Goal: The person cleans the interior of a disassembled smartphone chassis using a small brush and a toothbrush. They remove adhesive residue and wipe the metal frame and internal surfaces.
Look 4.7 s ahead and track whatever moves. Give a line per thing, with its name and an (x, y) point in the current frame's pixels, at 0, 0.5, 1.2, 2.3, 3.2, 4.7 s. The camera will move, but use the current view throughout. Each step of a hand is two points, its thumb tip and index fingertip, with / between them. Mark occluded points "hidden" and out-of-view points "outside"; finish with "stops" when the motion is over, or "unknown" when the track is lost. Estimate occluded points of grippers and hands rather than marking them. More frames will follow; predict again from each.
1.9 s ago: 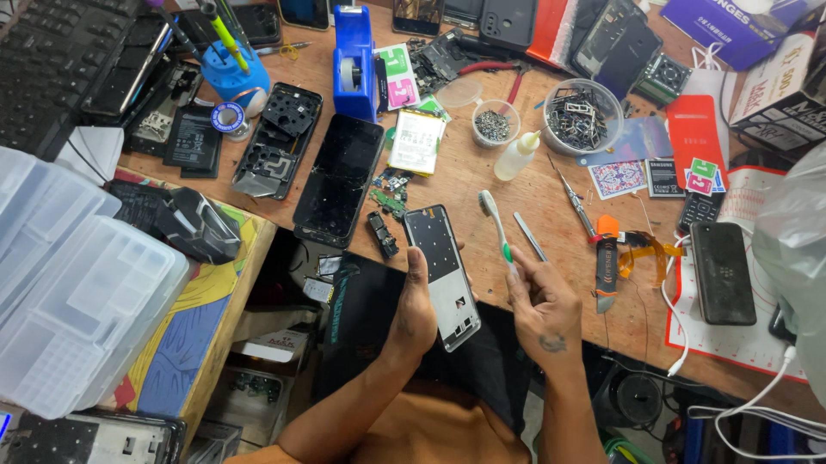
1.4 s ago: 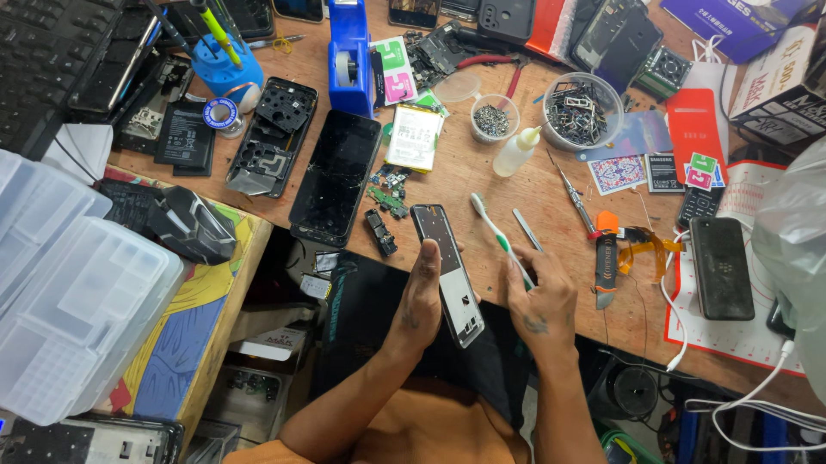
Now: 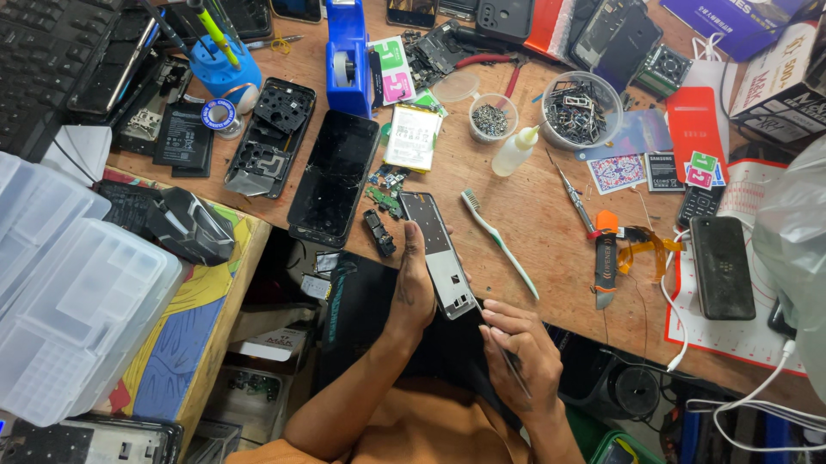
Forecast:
silver and black phone chassis: (438, 254) (444, 257) (445, 259) (451, 262) (449, 272) (449, 275)
thin metal scraping tool: (505, 351) (501, 333) (493, 288) (494, 290) (493, 269) (493, 287)
left hand: (404, 225)/(453, 230) (414, 227)/(458, 244) (417, 228)/(454, 237) (426, 232)/(465, 248) (433, 243)/(468, 264) (432, 245)/(470, 256)
right hand: (483, 327)/(497, 336) (481, 306)/(495, 319) (472, 269)/(484, 280) (478, 270)/(487, 280) (476, 254)/(484, 260) (475, 262)/(486, 271)

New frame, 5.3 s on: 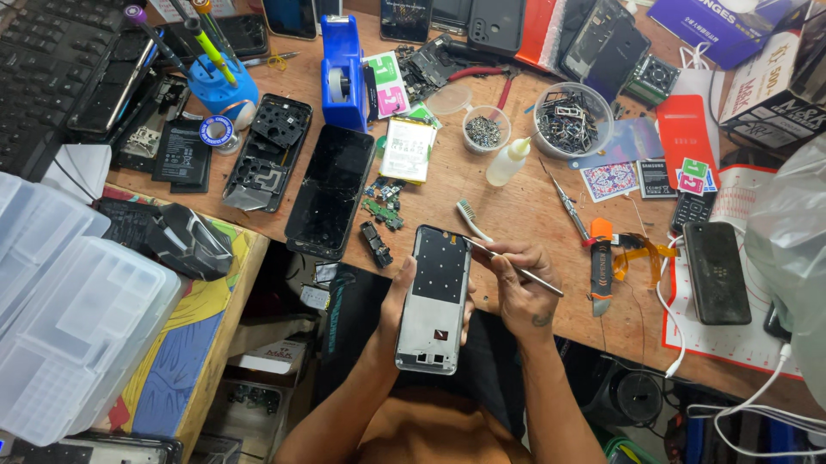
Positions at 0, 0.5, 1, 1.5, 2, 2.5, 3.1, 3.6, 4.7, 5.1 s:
silver and black phone chassis: (434, 300) (441, 301) (441, 303) (443, 315) (404, 301) (405, 292) (418, 297) (382, 248) (435, 280) (448, 311)
thin metal scraping tool: (516, 267) (507, 281) (539, 298) (531, 278) (510, 295) (500, 308) (486, 312) (484, 305) (477, 301) (488, 310)
left hand: (403, 257)/(471, 286) (413, 263)/(469, 284) (414, 265)/(472, 286) (415, 284)/(470, 284) (461, 297)/(431, 244) (453, 293)/(443, 251) (463, 297)/(450, 261) (371, 244)/(424, 245) (439, 277)/(464, 301) (445, 299)/(470, 304)
right hand: (497, 261)/(506, 263) (486, 267)/(500, 272) (510, 271)/(511, 258) (499, 262)/(492, 248) (490, 276)/(482, 259) (480, 293)/(480, 279) (472, 290)/(465, 276) (466, 294)/(462, 285) (469, 297)/(460, 283) (468, 286)/(460, 271)

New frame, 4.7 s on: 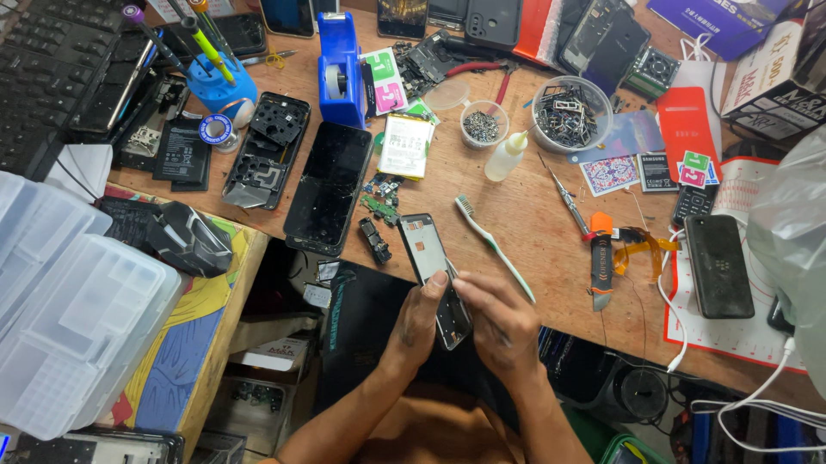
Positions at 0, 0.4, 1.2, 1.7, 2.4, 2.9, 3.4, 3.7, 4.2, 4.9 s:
silver and black phone chassis: (434, 276) (447, 306) (438, 300) (429, 299) (446, 305) (422, 282) (416, 260) (425, 245) (428, 234) (421, 219)
white and green toothbrush: (494, 246) (494, 246) (494, 246) (494, 246) (494, 246) (494, 246) (501, 248) (493, 267) (482, 284) (479, 327)
thin metal scraping tool: (474, 295) (485, 304) (474, 331) (478, 290) (477, 309) (553, 235) stops
left hand: (437, 273)/(463, 296) (443, 294)/(470, 299) (420, 289)/(451, 292) (396, 279)/(455, 311) (424, 293)/(461, 307) (418, 290)/(450, 295) (393, 272)/(442, 248) (401, 251)/(453, 228) (407, 243)/(457, 228) (381, 222)/(453, 197)
right hand: (468, 292)/(459, 278) (467, 281)/(459, 266) (465, 318)/(456, 296) (468, 278)/(458, 259) (473, 295)/(461, 272) (551, 243)/(557, 227) (514, 259)/(524, 259) (502, 285)/(503, 256) (490, 307)/(486, 282) (490, 341)/(480, 321)

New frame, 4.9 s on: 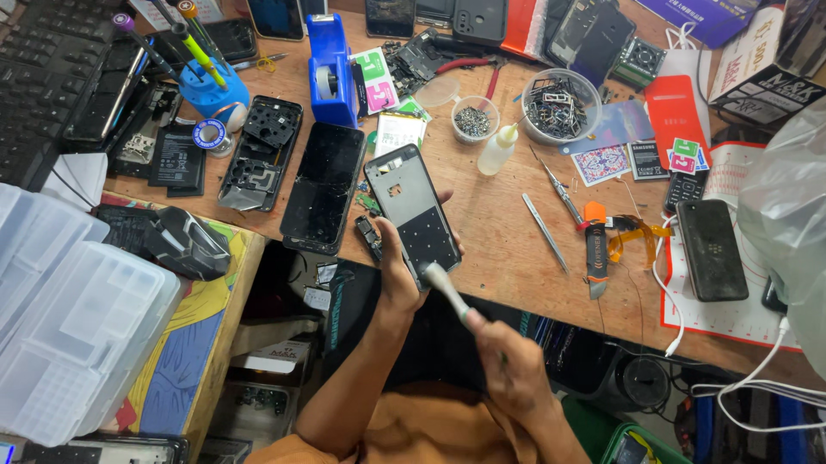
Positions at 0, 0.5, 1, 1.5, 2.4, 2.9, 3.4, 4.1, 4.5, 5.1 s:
silver and black phone chassis: (413, 217) (405, 216) (436, 238) (456, 274) (414, 243) (426, 244) (401, 235) (330, 237) (345, 240) (379, 241)
white and green toothbrush: (471, 318) (474, 307) (474, 296) (466, 252) (488, 324) (489, 288) (458, 316) (491, 259) (525, 251) (513, 308)
left hand: (373, 221)/(444, 194) (362, 220)/(428, 193) (389, 229)/(470, 224) (416, 256)/(473, 253) (378, 241)/(446, 226) (384, 234)/(456, 227) (356, 236)/(429, 217) (281, 243)/(348, 211) (300, 247)/(360, 211) (337, 242)/(395, 217)
right hand: (486, 334)/(475, 315) (479, 330)/(472, 310) (491, 318)/(482, 293) (476, 277)/(470, 260) (503, 347)/(493, 323) (492, 312)/(488, 289) (477, 326)/(475, 314) (518, 274)/(504, 261) (545, 272)/(532, 247) (539, 316)/(521, 295)

